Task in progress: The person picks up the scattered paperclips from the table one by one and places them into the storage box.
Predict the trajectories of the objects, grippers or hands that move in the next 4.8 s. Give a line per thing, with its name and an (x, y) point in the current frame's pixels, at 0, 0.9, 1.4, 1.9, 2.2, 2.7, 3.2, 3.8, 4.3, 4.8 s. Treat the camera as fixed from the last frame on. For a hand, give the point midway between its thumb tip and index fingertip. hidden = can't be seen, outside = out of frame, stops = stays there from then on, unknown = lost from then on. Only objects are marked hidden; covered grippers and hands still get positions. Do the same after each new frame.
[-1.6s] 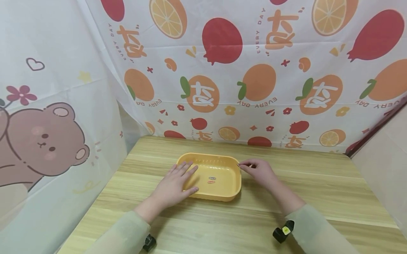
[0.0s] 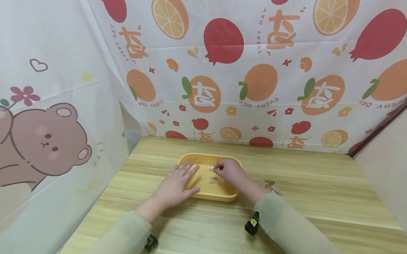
right hand: (203, 173) (208, 176) (205, 175) (201, 171) (202, 169) (215, 166) (237, 170) (258, 188) (264, 193) (266, 198)

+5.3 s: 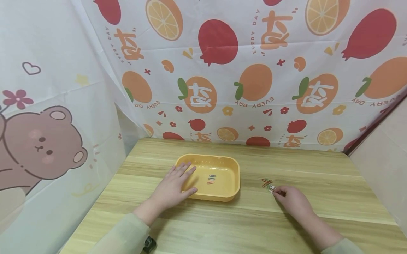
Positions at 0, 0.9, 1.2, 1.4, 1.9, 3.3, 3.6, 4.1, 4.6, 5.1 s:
pink paperclip: (274, 191) (274, 189) (274, 188) (272, 187) (270, 182) (235, 167) (224, 166) (214, 167) (207, 176) (204, 183)
right hand: (263, 196) (263, 193) (263, 192) (263, 190) (260, 186) (225, 169) (215, 168) (205, 169) (197, 177) (195, 184)

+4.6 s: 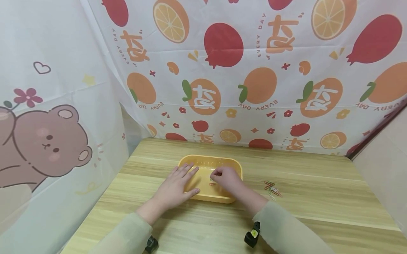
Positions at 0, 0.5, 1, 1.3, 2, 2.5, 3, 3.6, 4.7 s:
right hand: (200, 178) (198, 185) (198, 184) (198, 183) (199, 177) (206, 170) (223, 171) (243, 181) (261, 191)

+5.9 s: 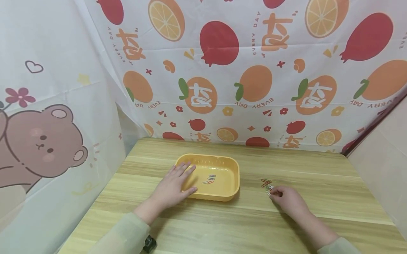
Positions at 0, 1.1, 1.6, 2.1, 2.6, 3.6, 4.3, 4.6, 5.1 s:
pale paperclip: (270, 193) (270, 192) (267, 187) (262, 181) (254, 175) (217, 167) (209, 169) (205, 175) (203, 179)
right hand: (260, 198) (261, 195) (259, 192) (254, 184) (244, 176) (210, 168) (200, 173) (196, 177) (194, 180)

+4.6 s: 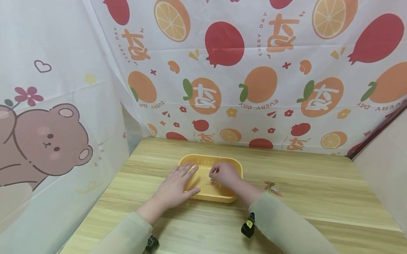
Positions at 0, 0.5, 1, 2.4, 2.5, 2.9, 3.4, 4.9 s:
right hand: (199, 178) (197, 181) (197, 181) (214, 164) (218, 164) (232, 169) (250, 176) (266, 188)

